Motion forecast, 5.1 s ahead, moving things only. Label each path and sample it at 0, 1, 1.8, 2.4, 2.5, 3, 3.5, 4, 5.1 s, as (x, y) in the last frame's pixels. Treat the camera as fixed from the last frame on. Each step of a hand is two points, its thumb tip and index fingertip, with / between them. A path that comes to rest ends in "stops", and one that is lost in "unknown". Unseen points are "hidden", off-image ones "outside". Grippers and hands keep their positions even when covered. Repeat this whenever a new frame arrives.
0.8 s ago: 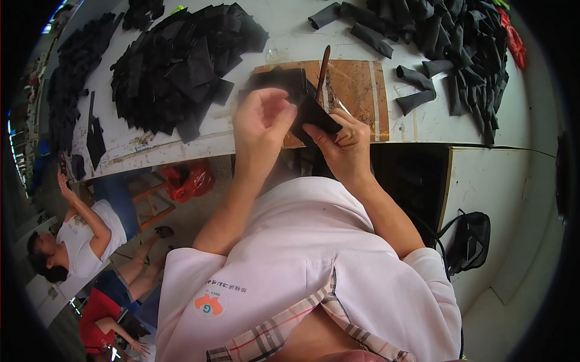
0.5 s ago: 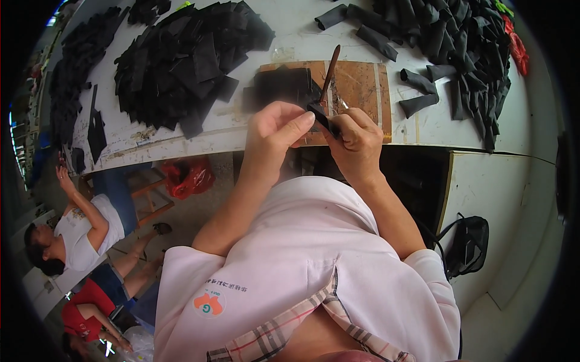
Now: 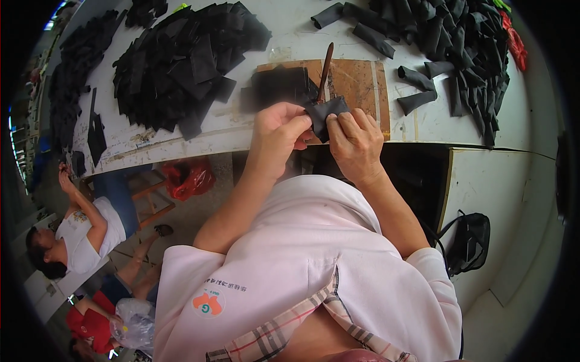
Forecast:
black fabric sleeve: (324, 114) (311, 119) (331, 94) (323, 61) (321, 67) (323, 76) (294, 52) (334, 70) outside
left hand: (307, 117)/(311, 116) (303, 118)/(300, 100) (319, 107)/(320, 93) (297, 43)/(330, 27) (300, 57)/(321, 48) (306, 71)/(314, 60) (298, 65)/(298, 51) (339, 75)/(338, 67) (277, 63)/(268, 52)
right hand: (336, 129)/(332, 116) (322, 115)/(322, 118) (333, 94)/(333, 98) (342, 38)/(335, 63) (336, 51)/(330, 74) (330, 62)/(330, 82) (317, 82)/(333, 69) (325, 90)/(333, 97) (377, 17)/(352, 38)

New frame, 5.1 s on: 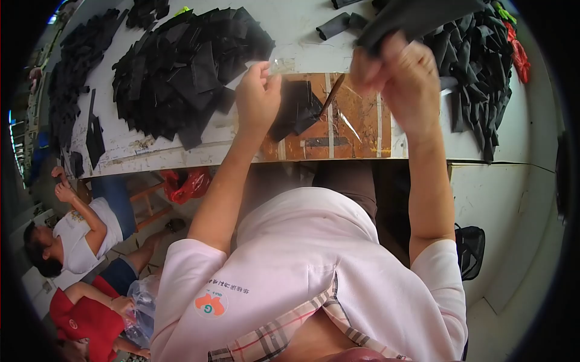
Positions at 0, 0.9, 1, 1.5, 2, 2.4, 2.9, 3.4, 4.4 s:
black fabric sleeve: hidden (263, 72) (281, 94) (294, 120) (316, 135) (316, 135) (300, 140) (298, 145) (315, 139)
left hand: (281, 78)/(271, 65) (246, 73)/(238, 63) (261, 84)/(252, 74) (278, 104)/(276, 98) (287, 145)/(292, 135) (290, 142)/(292, 134) (297, 142)/(296, 140) (287, 146)/(283, 127) (306, 141)/(309, 114)
right hand: (389, 43)/(360, 63) (300, 133)/(293, 146) (295, 124)/(288, 136) (297, 119)/(286, 125) (323, 131)/(311, 125) (320, 131)/(312, 130) (302, 147)/(308, 137) (307, 135)/(306, 132) (331, 133)/(332, 136)

